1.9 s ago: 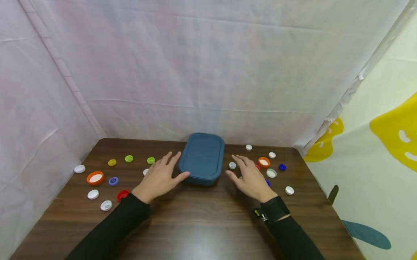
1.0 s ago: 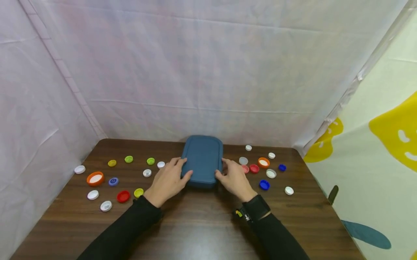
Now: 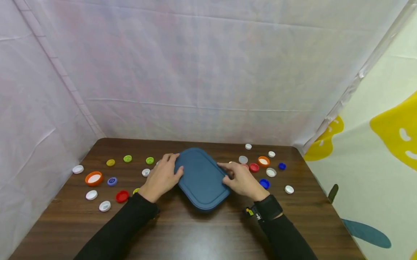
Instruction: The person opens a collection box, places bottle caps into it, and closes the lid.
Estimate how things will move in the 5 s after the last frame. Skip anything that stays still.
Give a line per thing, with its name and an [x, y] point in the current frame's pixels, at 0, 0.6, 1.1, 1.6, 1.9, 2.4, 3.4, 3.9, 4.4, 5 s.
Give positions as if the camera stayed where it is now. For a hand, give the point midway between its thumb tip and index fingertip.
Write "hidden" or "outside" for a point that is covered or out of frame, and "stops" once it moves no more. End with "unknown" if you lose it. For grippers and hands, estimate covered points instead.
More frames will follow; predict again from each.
blue plastic box: [202, 183] [202, 184] [203, 187] [201, 191] stops
blue plastic lid: [202, 178] [202, 179] [203, 182] [201, 186] [200, 186] [199, 186] [198, 184] [198, 184] [198, 183] [200, 174]
left hand: [179, 160] [176, 166] [172, 175] [169, 179] [167, 181] [167, 181] [171, 187] stops
right hand: [220, 170] [227, 169] [231, 173] [227, 172] [225, 172] [221, 172] [181, 207] [181, 207] [181, 204] [187, 185]

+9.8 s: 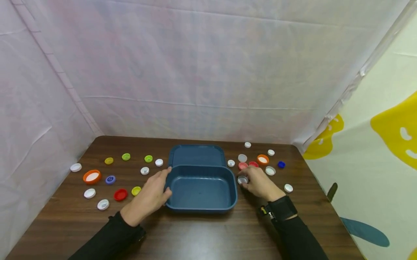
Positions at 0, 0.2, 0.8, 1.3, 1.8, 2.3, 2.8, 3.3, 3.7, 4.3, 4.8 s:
wide white bottle cap: [242, 180] [243, 180] [225, 179] [218, 198] stops
small white bottle cap: [231, 163] [231, 163] [231, 163] [231, 163] [231, 163] [231, 163] [231, 163] [232, 164] [232, 164] [233, 161] [223, 169]
right hand: [239, 180] [239, 179] [221, 180] [212, 194] [218, 183] [232, 164] [227, 162] [227, 163] [228, 164] [228, 163] [218, 170]

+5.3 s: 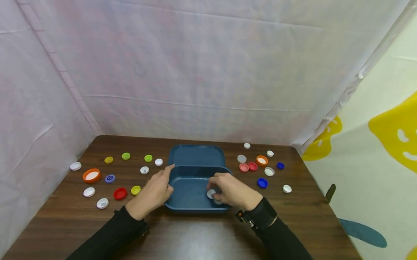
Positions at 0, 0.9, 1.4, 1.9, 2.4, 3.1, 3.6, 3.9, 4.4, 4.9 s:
pink bottle cap: [244, 167] [244, 167] [244, 167] [244, 167] [243, 166] [244, 165] [242, 163] [238, 163] [223, 173] [218, 185]
right hand: [209, 193] [211, 182] [224, 166] [239, 160] [242, 163] [238, 166] [236, 164] [231, 164] [218, 176] [212, 188]

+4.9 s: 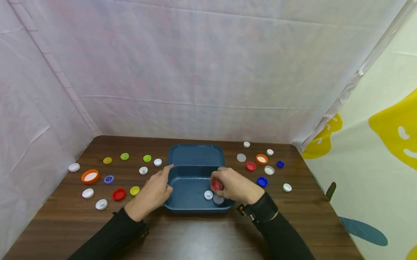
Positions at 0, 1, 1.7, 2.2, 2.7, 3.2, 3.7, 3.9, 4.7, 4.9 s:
right hand: [211, 188] [211, 185] [218, 169] [230, 157] [237, 155] [235, 155] stops

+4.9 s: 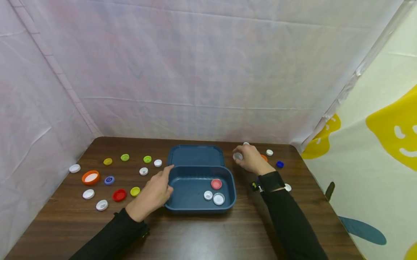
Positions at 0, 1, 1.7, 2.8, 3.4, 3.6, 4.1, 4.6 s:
translucent bottle cap: [238, 156] [225, 169] [215, 187] stops
right hand: [232, 155] [219, 170] [211, 187] [213, 183] [229, 157] [236, 151] [242, 145] [246, 151]

